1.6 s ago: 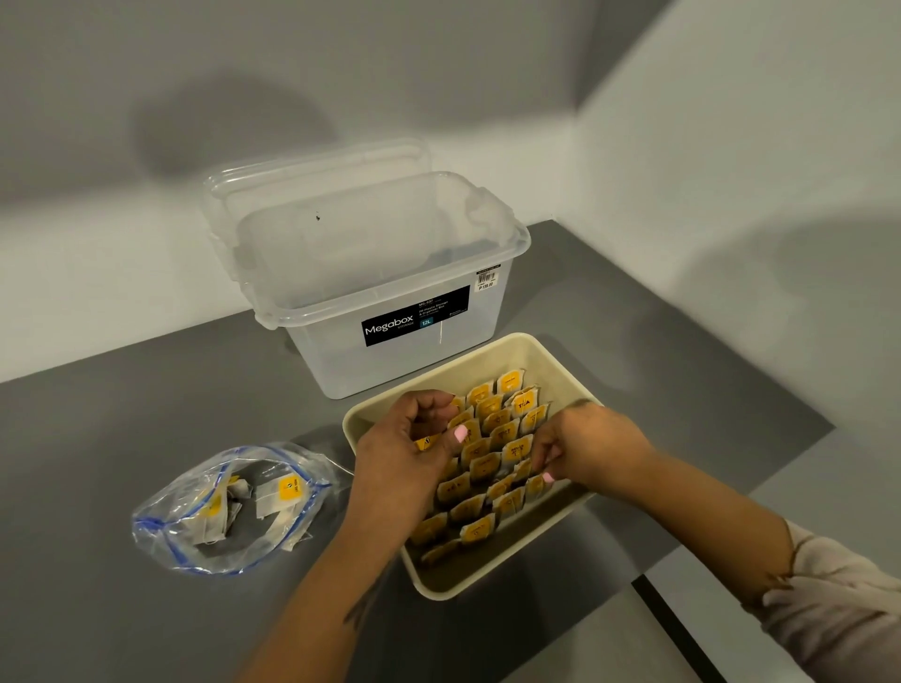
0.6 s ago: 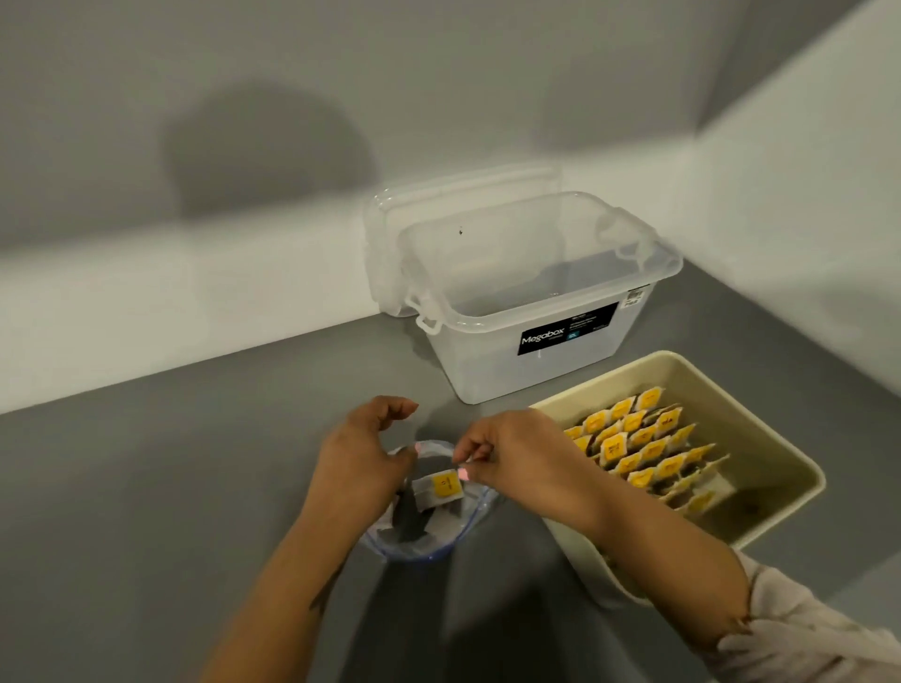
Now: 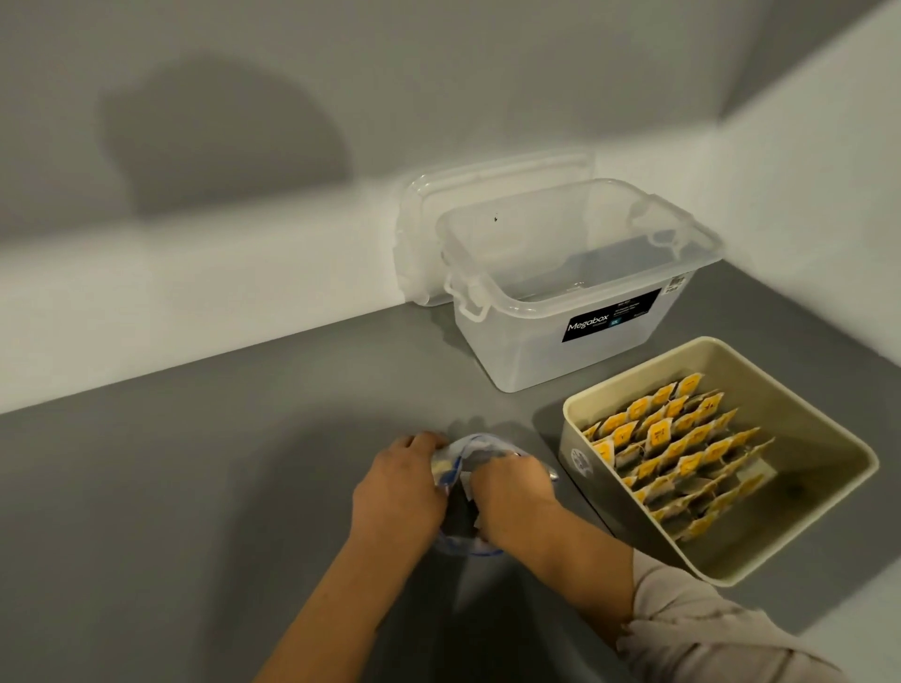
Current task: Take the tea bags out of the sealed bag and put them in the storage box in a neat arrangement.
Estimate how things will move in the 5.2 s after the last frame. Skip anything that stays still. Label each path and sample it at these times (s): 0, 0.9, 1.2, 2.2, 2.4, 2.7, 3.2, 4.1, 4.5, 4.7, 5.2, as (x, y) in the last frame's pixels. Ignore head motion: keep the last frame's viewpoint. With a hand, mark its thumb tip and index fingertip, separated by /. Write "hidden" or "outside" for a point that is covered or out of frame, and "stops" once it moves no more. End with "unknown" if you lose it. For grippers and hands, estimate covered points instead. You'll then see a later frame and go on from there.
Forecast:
tea bag with yellow tag: (470, 484) (483, 428) (467, 449) (469, 450) (466, 450) (458, 437) (488, 430) (653, 393) (695, 393) (706, 394) (719, 390)
tea bag with yellow tag: (498, 510) (498, 510) (498, 510) (486, 510) (483, 510) (484, 492) (502, 443) (683, 409) (804, 406) (802, 438) (774, 471)
left hand: (444, 460)/(443, 427) (428, 415)/(431, 399) (458, 427)/(461, 429) (466, 451)/(461, 432) (463, 450)/(460, 431) (452, 440)/(453, 426) (484, 422)/(502, 424) (665, 415)/(652, 396) (684, 398)/(687, 390) (689, 398)/(698, 387) (702, 396)/(706, 380)
right hand: (493, 530)/(485, 491) (477, 433)/(476, 424) (468, 439)/(453, 423) (501, 518)/(493, 496) (491, 501)/(489, 481) (489, 479)/(478, 464) (509, 435)/(502, 428) (691, 390)/(705, 394) (811, 385)/(815, 389) (817, 407)/(806, 419) (776, 445)/(758, 443)

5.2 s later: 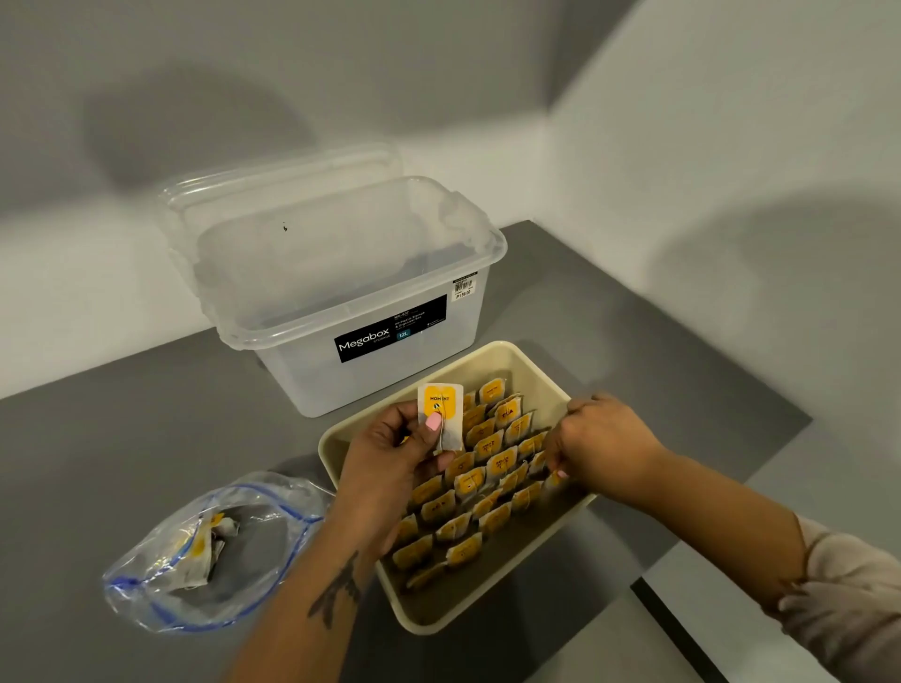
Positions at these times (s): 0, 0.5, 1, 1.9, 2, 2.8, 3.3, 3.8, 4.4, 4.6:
clear zip bag with blue seal: (220, 553) (220, 553) (220, 553) (220, 553) (220, 553) (220, 553) (220, 553) (220, 553) (212, 535) (209, 538)
tea bag with yellow tag: (441, 414) (445, 423) (490, 437) (566, 484) (567, 486) (562, 487) (556, 488) stops
left hand: (436, 420)/(441, 402) (443, 429)/(448, 412) (488, 439)/(481, 412) (484, 438)/(466, 395) (481, 439)/(464, 397) (470, 445)/(456, 402) (340, 462)/(329, 420) (124, 477)/(155, 480) (156, 545)/(164, 533) (151, 530)/(164, 513)
right hand: (547, 453)/(538, 450) (544, 450)/(530, 444) (505, 412)/(496, 394) (563, 448)/(554, 451) (563, 453)/(556, 456) (558, 454)/(547, 451) (397, 452)/(391, 437) (224, 549)/(241, 514) (234, 554)/(261, 518) (239, 543)/(266, 517)

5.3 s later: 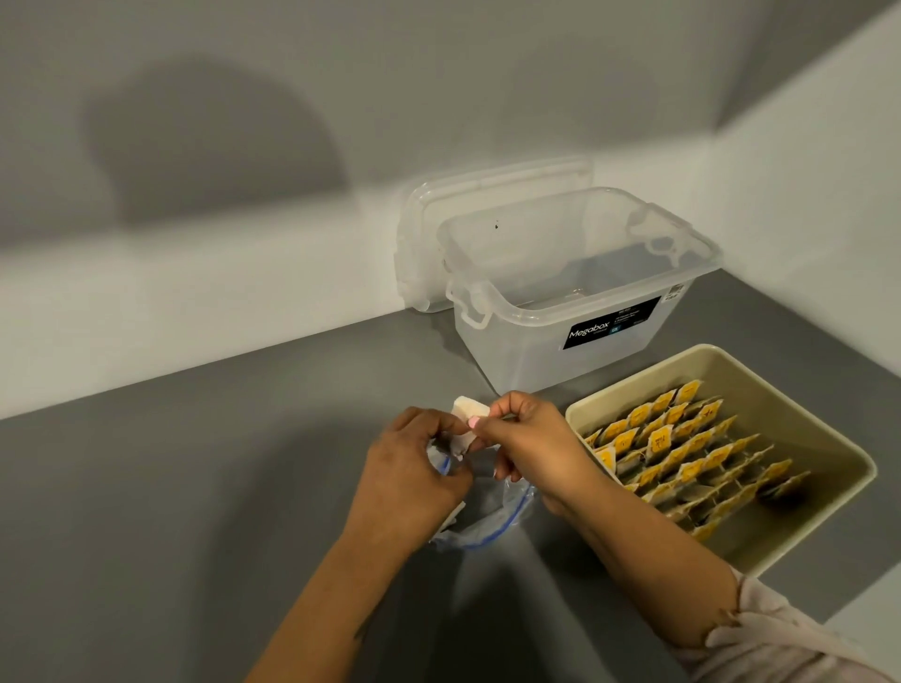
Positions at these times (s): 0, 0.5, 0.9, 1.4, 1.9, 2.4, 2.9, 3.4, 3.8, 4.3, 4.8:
tea bag with yellow tag: (466, 423) (436, 422) (439, 437) (442, 443) (442, 434) (519, 407) (634, 407) (666, 408) (671, 412) (691, 422) (717, 419)
tea bag with yellow tag: hidden (440, 507) (441, 504) (448, 509) (455, 497) (592, 460) (801, 482) (782, 500) (772, 504) (782, 504) (810, 503)
left hand: (470, 458)/(468, 429) (427, 432)/(425, 403) (424, 444)/(419, 415) (430, 447)/(426, 424) (434, 441)/(431, 423) (508, 419)/(502, 392) (614, 419)/(611, 391) (649, 424)/(648, 396) (655, 426)/(653, 397) (670, 435)/(674, 405) (704, 437)/(701, 407)
right hand: (470, 419)/(482, 425) (457, 479)/(457, 481) (442, 507)/(457, 477) (448, 495)/(462, 455) (472, 472)/(466, 472) (596, 438)/(586, 440) (803, 453)/(788, 461) (774, 476)/(763, 478) (765, 482)/(755, 483) (774, 482)/(759, 476) (736, 415)/(739, 409)

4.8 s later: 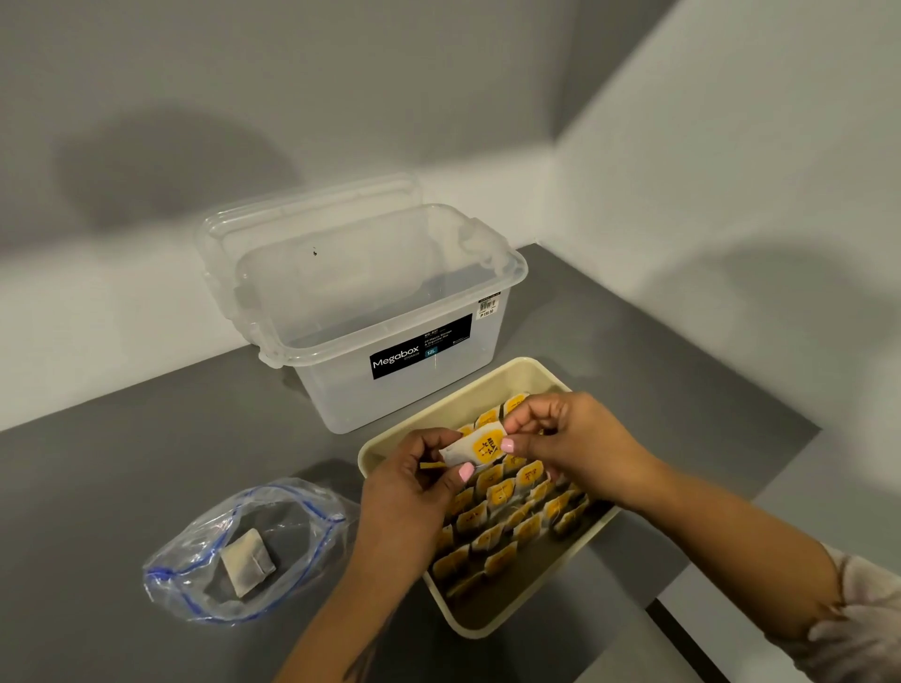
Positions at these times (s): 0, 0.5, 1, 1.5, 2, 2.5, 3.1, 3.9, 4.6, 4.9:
clear zip bag with blue seal: (249, 551) (249, 551) (249, 551) (249, 551) (249, 551) (249, 551) (246, 550) (227, 558) stops
tea bag with yellow tag: (474, 448) (538, 529) (538, 540) (537, 538) (535, 540) (535, 540) (535, 540) (535, 540) hidden hidden
tea bag with yellow tag: (246, 562) (246, 562) (246, 562) (246, 562) (246, 562) (246, 562) (238, 580) (224, 474) (427, 498) (483, 519)
left hand: (468, 467)/(464, 436) (458, 484)/(446, 440) (452, 483)/(443, 444) (450, 486)/(443, 446) (432, 482)/(425, 446) (188, 482)/(189, 448) (178, 547)/(188, 513) (200, 469)/(220, 466) (431, 475)/(412, 378) (484, 499)/(470, 413)
right hand: (498, 440)/(496, 435) (538, 496)/(528, 495) (541, 511)/(531, 514) (540, 509)/(529, 512) (532, 511)/(522, 496) (289, 509)/(289, 493) (255, 578)/(265, 557) (250, 468)/(236, 457) (423, 467)/(414, 460) (501, 485)/(482, 489)

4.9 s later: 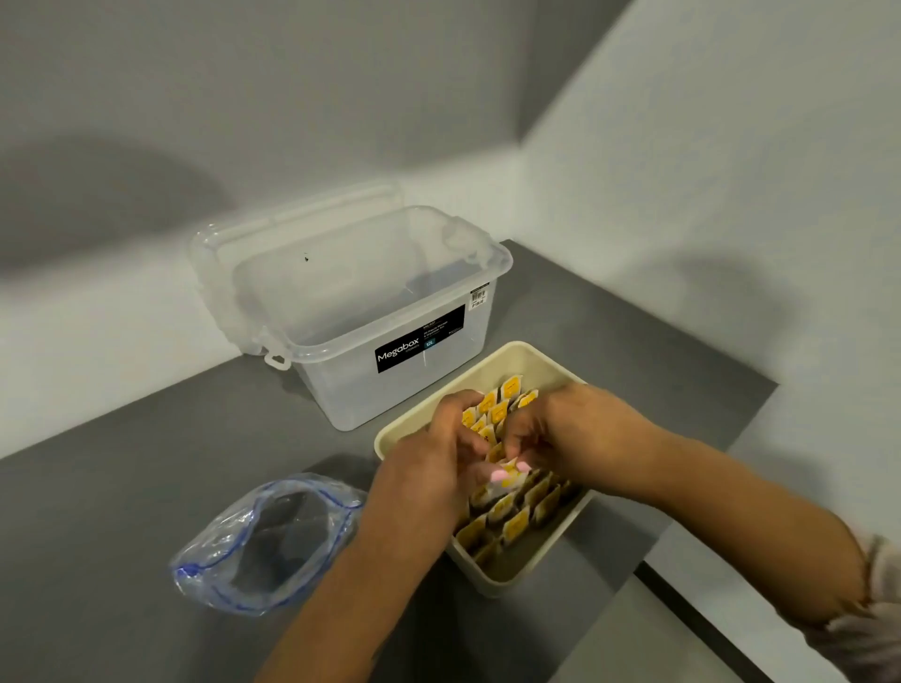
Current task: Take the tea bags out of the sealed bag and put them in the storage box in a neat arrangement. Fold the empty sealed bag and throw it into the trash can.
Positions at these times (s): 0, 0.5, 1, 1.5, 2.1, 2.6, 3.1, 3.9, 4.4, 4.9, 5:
clear zip bag with blue seal: (270, 544) (270, 544) (270, 544) (270, 544) (270, 544) (260, 579) (203, 569) (243, 545) (294, 557) (435, 661) outside
tea bag with yellow tag: (505, 477) (532, 529) (528, 532) (532, 534) (526, 540) (521, 545) hidden hidden hidden hidden hidden
left hand: (503, 462)/(483, 386) (454, 453)/(441, 404) (453, 450)/(440, 403) (448, 447)/(437, 400) (305, 458)/(305, 411) (245, 508)/(275, 490) (249, 571)/(265, 506) (234, 519)/(278, 463) (287, 498)/(276, 536) (391, 600)/(430, 590) (430, 642)/(460, 612)
right hand: (517, 448)/(499, 454) (534, 503)/(520, 504) (527, 511)/(516, 511) (525, 510)/(515, 509) (385, 503)/(374, 476) (320, 540)/(310, 512) (251, 459)/(256, 403) (310, 494)/(289, 468) (322, 544)/(344, 479) (472, 605)/(456, 535) outside/(489, 605)

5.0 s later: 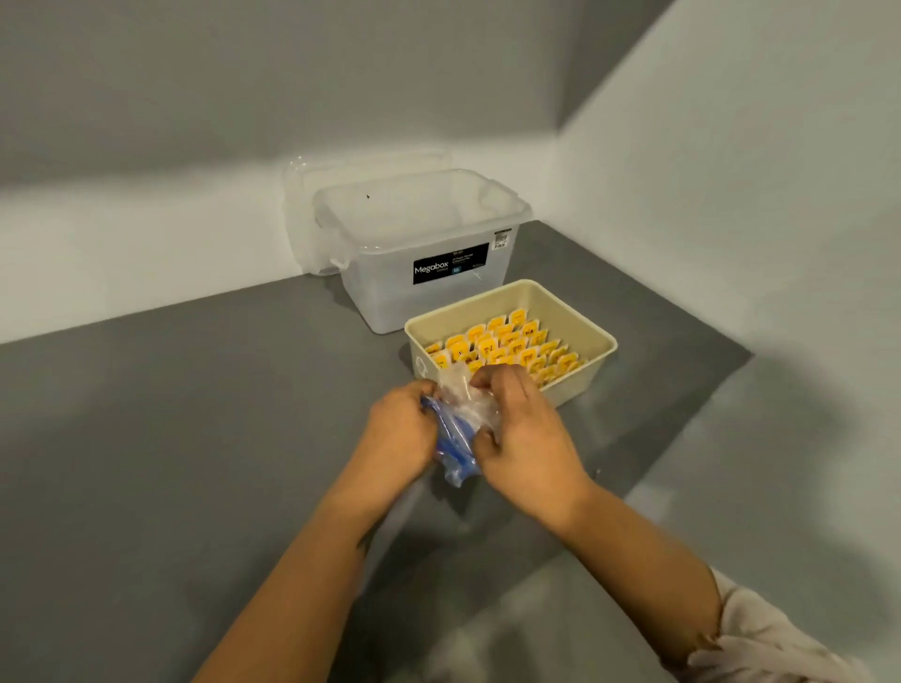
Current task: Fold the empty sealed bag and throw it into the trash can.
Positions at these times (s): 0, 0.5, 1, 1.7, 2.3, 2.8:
clear zip bag with blue seal: (460, 425) (534, 639) outside outside outside outside
left hand: (430, 412)/(452, 403) (469, 563)/(486, 506) outside outside outside outside
right hand: (475, 429)/(472, 381) (520, 635)/(488, 555) outside/(386, 669) outside outside outside

